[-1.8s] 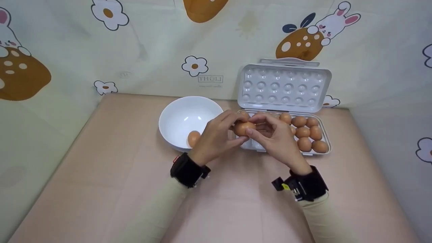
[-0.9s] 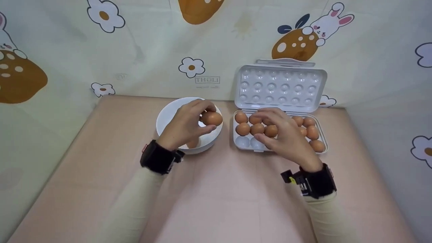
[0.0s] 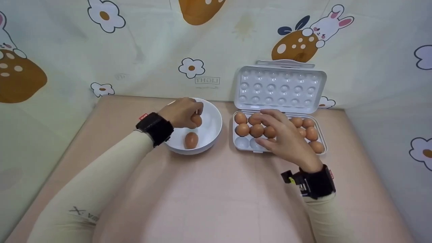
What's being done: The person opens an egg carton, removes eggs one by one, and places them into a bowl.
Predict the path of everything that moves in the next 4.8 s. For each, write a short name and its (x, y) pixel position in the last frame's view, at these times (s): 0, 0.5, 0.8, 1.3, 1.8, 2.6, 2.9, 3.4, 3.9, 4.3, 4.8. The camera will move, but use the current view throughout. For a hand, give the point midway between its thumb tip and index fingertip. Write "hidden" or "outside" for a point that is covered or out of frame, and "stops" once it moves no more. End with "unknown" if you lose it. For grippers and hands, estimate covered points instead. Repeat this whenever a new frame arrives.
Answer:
brown egg: (196, 120) (188, 128) (185, 130) stops
left hand: (194, 122) (186, 129) (183, 131) (184, 132) (200, 121) (240, 130) (247, 136) (249, 140) (249, 142) (247, 140) (246, 135)
right hand: (251, 132) (251, 133) (251, 133) (252, 133) (261, 133) (264, 135) (265, 140) (266, 144) (269, 144) (268, 144) (269, 139)

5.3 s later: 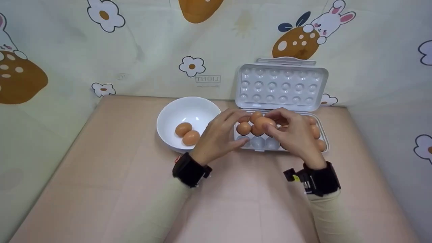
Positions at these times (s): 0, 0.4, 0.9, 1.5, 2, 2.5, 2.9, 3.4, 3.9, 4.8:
brown egg: (265, 125) (254, 127) (248, 130) (244, 125) (223, 112) (209, 109) (203, 114) (200, 123) (201, 128) (200, 128)
left hand: (247, 129) (248, 130) (250, 131) (244, 127) (222, 115) (209, 113) (202, 116) (199, 125) (199, 129) (219, 117)
right hand: (262, 124) (252, 124) (248, 128) (251, 126) (258, 124) (264, 122) (265, 122) (267, 122) (267, 123) (272, 121)

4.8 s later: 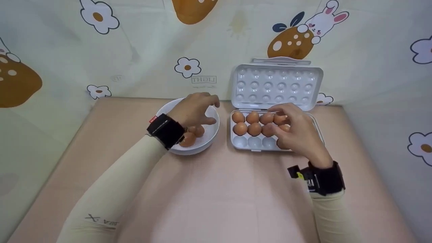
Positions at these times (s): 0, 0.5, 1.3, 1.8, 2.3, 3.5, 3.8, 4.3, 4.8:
brown egg: (283, 143) (283, 143) (283, 143) (282, 143) (282, 143) (258, 125) (249, 127) (247, 129) (230, 116)
left hand: (215, 118) (233, 118) (251, 137) (249, 140) (250, 141) (248, 128) (249, 129) (248, 129) (230, 118)
right hand: (267, 121) (276, 125) (278, 139) (280, 145) (279, 143) (255, 124) (248, 127) (247, 127) (254, 121)

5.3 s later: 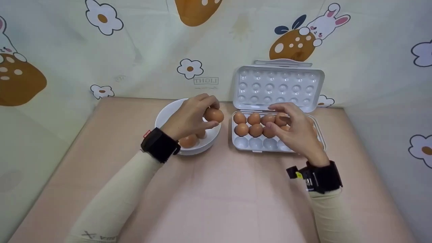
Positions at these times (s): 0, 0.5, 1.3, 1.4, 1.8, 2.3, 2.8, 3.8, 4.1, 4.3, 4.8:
brown egg: (214, 115) (206, 128) (202, 138) (202, 138) (201, 139) (198, 138) stops
left hand: (215, 119) (206, 130) (200, 137) (200, 138) (199, 139) (205, 135) (228, 125) (253, 135) (253, 137) (253, 139) (253, 141)
right hand: (266, 119) (270, 118) (270, 119) (270, 119) (270, 120) (272, 122) (277, 128) (292, 140) stops

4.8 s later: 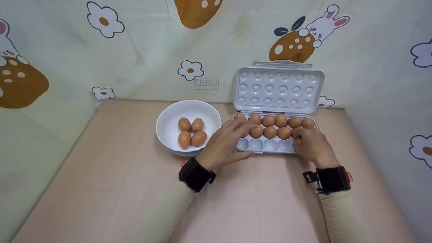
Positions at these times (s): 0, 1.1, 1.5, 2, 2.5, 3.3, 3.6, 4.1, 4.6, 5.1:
brown egg: (298, 144) (264, 130) (256, 134) (252, 136) (226, 122) (183, 123) (180, 124) (176, 128) (175, 133) (174, 135)
left hand: (253, 142) (252, 136) (252, 137) (251, 137) (227, 124) (181, 126) (178, 127) (176, 128) (177, 134) (176, 135)
right hand: (294, 142) (262, 129) (255, 133) (253, 135) (263, 127) (279, 122) stops

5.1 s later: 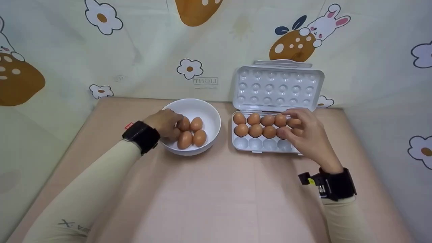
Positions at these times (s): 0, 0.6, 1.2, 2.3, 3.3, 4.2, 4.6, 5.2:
brown egg: (315, 146) (315, 146) (315, 146) (313, 145) (300, 133) (255, 137) (250, 139) (244, 134)
left hand: (175, 134) (184, 127) (218, 125) (249, 146) (246, 141) (247, 138) (250, 141) (244, 136)
right hand: (279, 125) (296, 124) (306, 136) (309, 149) (292, 132) (253, 136) (250, 138) (254, 136)

